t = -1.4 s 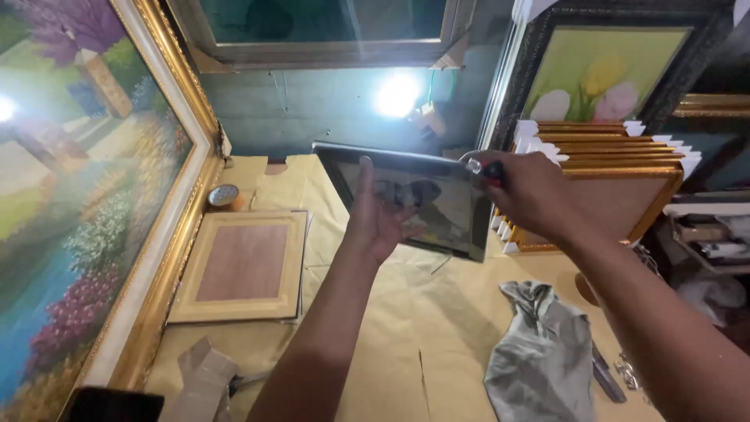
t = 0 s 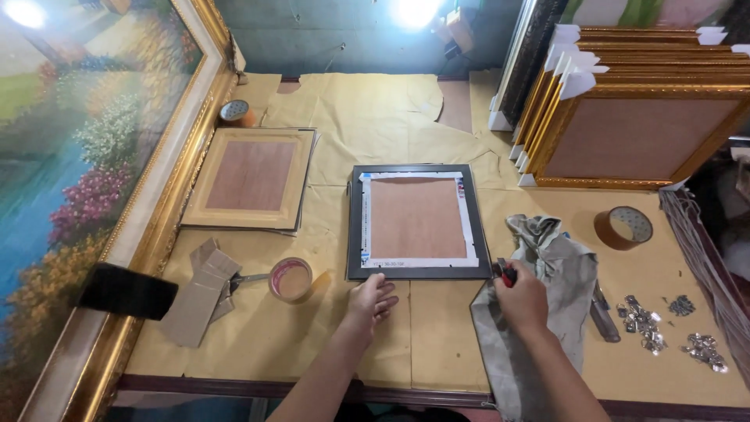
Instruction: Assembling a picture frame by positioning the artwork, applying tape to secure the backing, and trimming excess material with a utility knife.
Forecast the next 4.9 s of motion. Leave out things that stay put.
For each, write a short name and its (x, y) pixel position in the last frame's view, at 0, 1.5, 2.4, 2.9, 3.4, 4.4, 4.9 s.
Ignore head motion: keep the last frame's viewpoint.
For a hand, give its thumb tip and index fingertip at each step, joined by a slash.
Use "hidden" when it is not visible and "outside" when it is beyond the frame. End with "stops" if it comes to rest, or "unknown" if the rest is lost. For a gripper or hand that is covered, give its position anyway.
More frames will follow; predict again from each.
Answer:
red utility knife: (505, 272) (398, 314) stops
tan tape roll with red core: (291, 279) (338, 278) hidden hidden hidden hidden hidden
left hand: (384, 274)/(387, 281) (335, 291)/(334, 284) (351, 261)/(330, 254) (355, 263)/(338, 253) stops
right hand: (499, 280)/(502, 266) (379, 273)/(383, 274) (481, 262)/(488, 265) (483, 265)/(487, 265) stops

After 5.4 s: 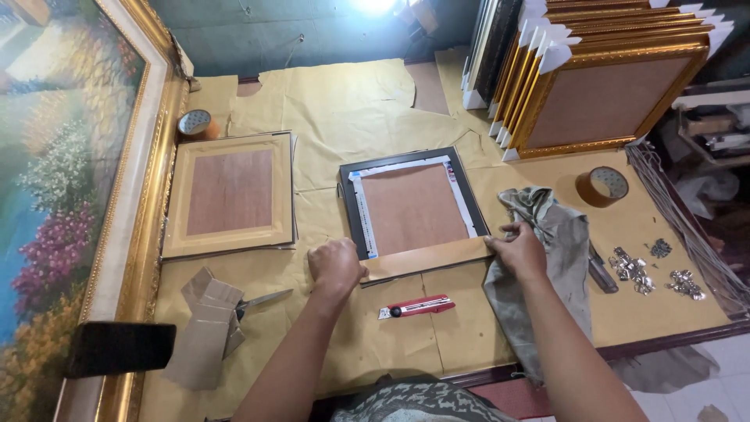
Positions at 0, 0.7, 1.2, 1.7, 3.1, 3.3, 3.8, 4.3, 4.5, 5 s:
grey cloth: (544, 279) (535, 271) (545, 321) (533, 305) (480, 305) (477, 305) (533, 303) (551, 304) (541, 304) (485, 308)
left hand: (366, 269)/(347, 260) (364, 270)/(346, 258) (364, 275)/(348, 257) (356, 267)/(346, 256) (346, 258)/(346, 255) (343, 254)/(346, 254) (347, 258)/(347, 255) (350, 259)/(348, 255) (347, 258)/(348, 256) (342, 258)/(346, 256)
right hand: (488, 239)/(504, 231) (538, 231)/(541, 221) (559, 221)/(562, 255) (448, 285)/(440, 260) (380, 293)/(373, 277) (380, 289)/(370, 271) (473, 266)/(457, 248) (499, 259)/(484, 244) (478, 270)/(468, 253) (386, 305)/(382, 274)

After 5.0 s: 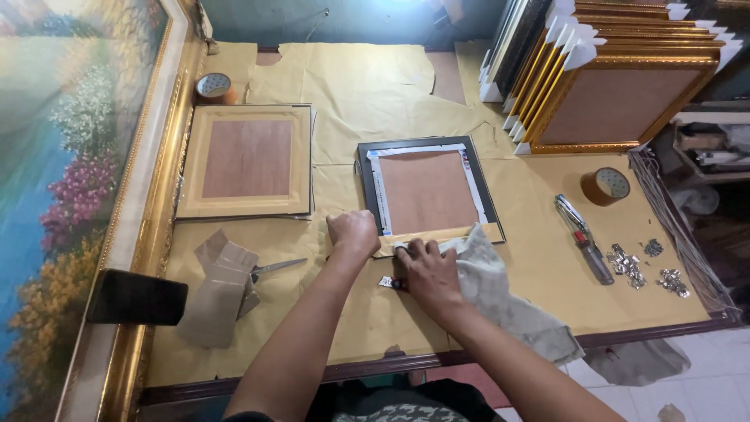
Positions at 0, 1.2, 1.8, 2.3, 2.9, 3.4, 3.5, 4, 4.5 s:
grey cloth: (497, 290) (482, 285) (485, 287) (491, 297) (536, 318) (539, 322) (537, 322) (525, 295) (542, 304)
left hand: (363, 232)/(364, 232) (362, 240)/(364, 240) (368, 240)/(362, 230) (371, 227)/(375, 225) (374, 221)/(373, 228) stops
right hand: (400, 282)/(398, 252) (387, 262)/(375, 247) (386, 274)/(380, 256) (395, 290)/(395, 265) (496, 254)/(481, 242) (514, 247)/(494, 238) (514, 244)/(494, 233) (461, 261)/(444, 247) (498, 251)/(480, 238)

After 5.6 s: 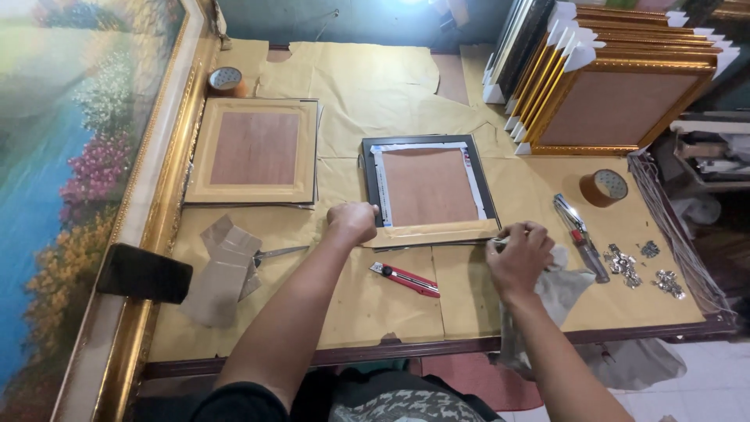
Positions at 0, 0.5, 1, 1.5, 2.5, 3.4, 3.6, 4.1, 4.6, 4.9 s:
black picture frame: (428, 190) (428, 190) (428, 190) (428, 190) (428, 190) (428, 190) (428, 190) (432, 190) (425, 189) (440, 153)
red utility knife: (405, 279) (406, 272) (381, 240) (380, 239) (381, 258) (403, 239) (435, 234) (515, 198) (515, 200) (526, 206)
tan tape roll with red core: hidden hidden hidden hidden hidden (330, 240) (319, 257) (316, 266) stops
grey cloth: (545, 302) (538, 287) stops
left hand: (376, 211)/(368, 218) (373, 219)/(366, 220) (372, 220)/(366, 219) (374, 216)/(369, 218) (373, 218)/(365, 219) (362, 249)/(360, 221) (352, 272)/(345, 242) (408, 245)/(393, 220) (395, 188)/(371, 200) (416, 130)/(386, 147)
right hand: (492, 244)/(505, 238) (399, 276)/(408, 275) (376, 251)/(389, 251) (379, 250)/(389, 250) (380, 280)/(388, 269) (404, 256)/(411, 252) (422, 242)/(426, 248) (501, 207)/(505, 212) (497, 210)/(498, 211) (515, 196)/(508, 193)

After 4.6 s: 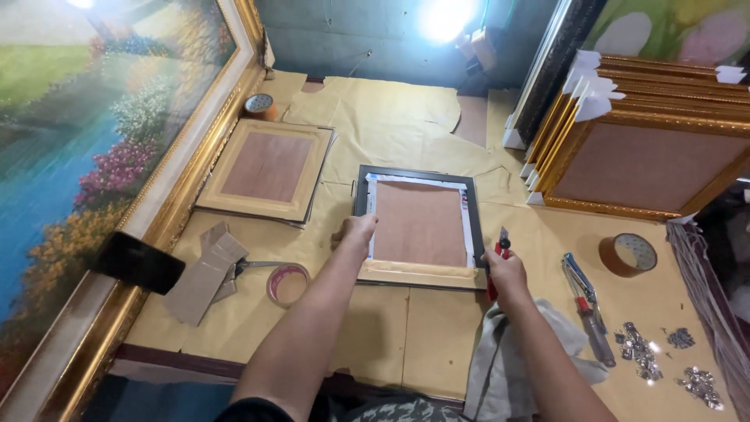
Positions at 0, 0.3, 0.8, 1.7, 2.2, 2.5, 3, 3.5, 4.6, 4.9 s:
black picture frame: (418, 226) (428, 191) (411, 166) (424, 209) (422, 211) (428, 206) (429, 215) stops
red utility knife: (502, 251) (502, 258) (517, 162) (509, 234) (503, 242) (516, 235) (512, 244) (450, 254) (508, 245) (513, 254)
tan tape roll with red core: (287, 284) (287, 284) (287, 284) (287, 284) (287, 284) (287, 284) (287, 284) (290, 279) (333, 253) hidden
left hand: (378, 220)/(357, 229) (388, 164)/(365, 178) (431, 165)/(434, 136) (360, 201)/(364, 216) (376, 200)/(370, 209) (331, 240)/(346, 261) (327, 276)/(346, 282) (284, 306)/(296, 293) (360, 246)/(342, 234) (368, 249)/(353, 242)
right hand: (480, 259)/(485, 260) (489, 245)/(490, 241) (490, 162)/(502, 128) (485, 227)/(492, 237) (481, 237)/(485, 254) (495, 224)/(500, 241) (489, 242)/(500, 255) (433, 260)/(445, 254) (483, 245)/(494, 241) (485, 255)/(504, 241)

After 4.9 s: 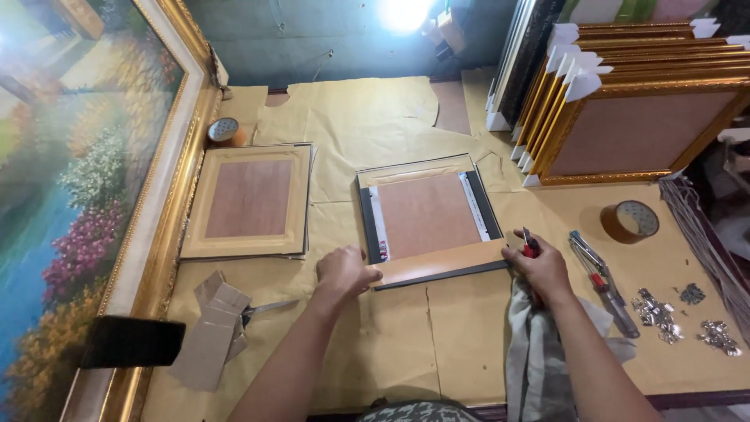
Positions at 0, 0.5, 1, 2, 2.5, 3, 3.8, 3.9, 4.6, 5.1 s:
red utility knife: (529, 247) (534, 253) (532, 254) (529, 253) (528, 253) (419, 307) (430, 290) (454, 286) (424, 293) (380, 296)
left hand: (383, 273)/(364, 267) (383, 278)/(369, 264) (382, 277)/(368, 264) (382, 275)/(367, 266) (380, 277)/(365, 264) (377, 278)/(362, 261) (367, 271)/(362, 260) (370, 275)/(361, 261) (370, 270)/(362, 262) (356, 258)/(359, 261)
right hand: (501, 253)/(516, 234) (504, 257)/(518, 239) (506, 256)/(518, 241) (504, 258)/(516, 246) (506, 258)/(517, 248) (422, 317)/(418, 279) (438, 302)/(433, 268) (463, 299)/(456, 262) (432, 306)/(427, 266) (387, 303)/(378, 274)

